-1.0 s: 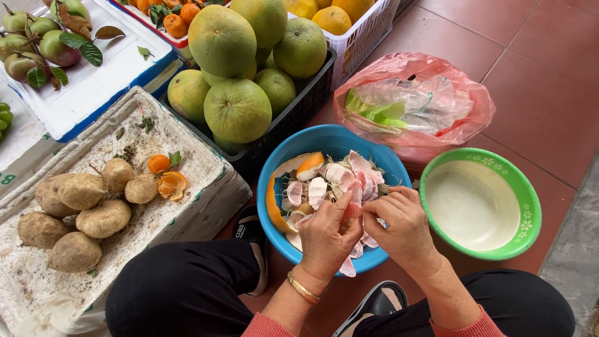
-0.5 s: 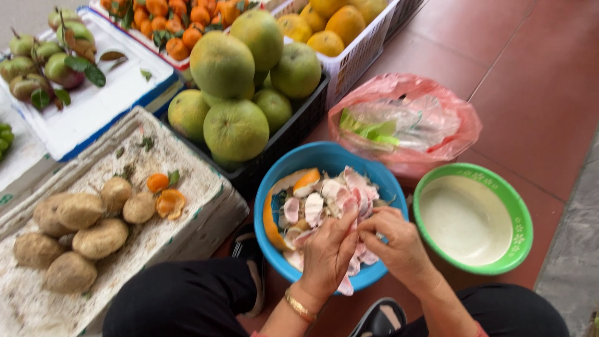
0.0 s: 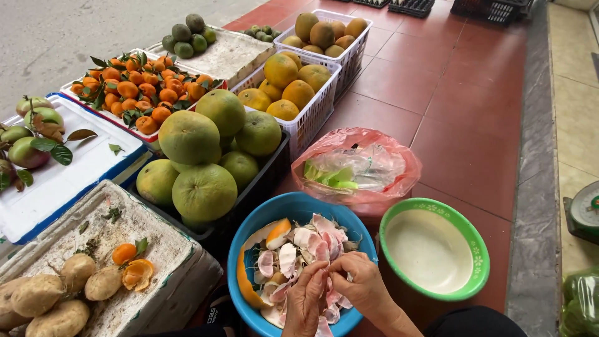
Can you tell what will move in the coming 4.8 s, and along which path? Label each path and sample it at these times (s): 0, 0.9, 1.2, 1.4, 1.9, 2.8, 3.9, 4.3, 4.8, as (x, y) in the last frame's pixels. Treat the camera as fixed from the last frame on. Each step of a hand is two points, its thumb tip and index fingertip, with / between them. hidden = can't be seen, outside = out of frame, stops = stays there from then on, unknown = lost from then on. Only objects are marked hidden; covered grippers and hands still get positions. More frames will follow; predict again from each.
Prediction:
pink pomelo segment: (327, 283) (310, 272) (312, 272) (314, 274) (315, 282) (309, 283) (311, 285) (279, 271) (287, 270)
thin pale pink pomelo membrane: hidden hidden hidden hidden hidden hidden (328, 276) (349, 248) hidden
left hand: (319, 275)/(329, 266) (304, 262)/(312, 247) (313, 266)/(315, 252) (316, 265)/(316, 252) (314, 266)/(316, 256) (299, 261)/(306, 262) (299, 261)/(306, 261) (256, 256)/(275, 245) (269, 263)/(280, 245)
right hand: (332, 277)/(332, 276) (317, 286)/(314, 282) (318, 285)/(315, 283) (320, 285)/(318, 284) (322, 289)/(320, 287) (320, 294)/(320, 294) (333, 265)/(335, 264) (358, 237)/(349, 241) (289, 269)/(292, 260)

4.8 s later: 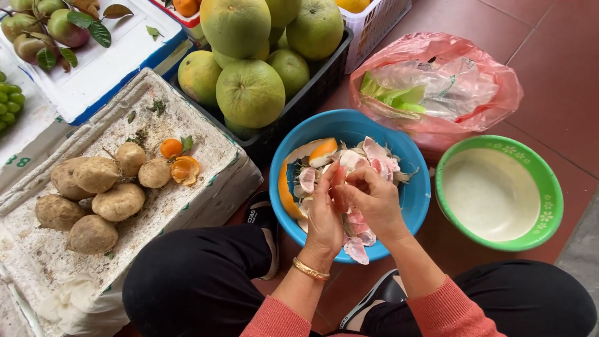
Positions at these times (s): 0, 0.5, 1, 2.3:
pink pomelo segment: (337, 190) (346, 197) stops
left hand: (319, 179)/(333, 162) (334, 180)/(340, 169) (335, 178)/(340, 168) (329, 177)/(338, 168)
right hand: (339, 189)/(344, 180) (356, 189)/(355, 188) (362, 198)/(361, 191) (362, 198)/(359, 199)

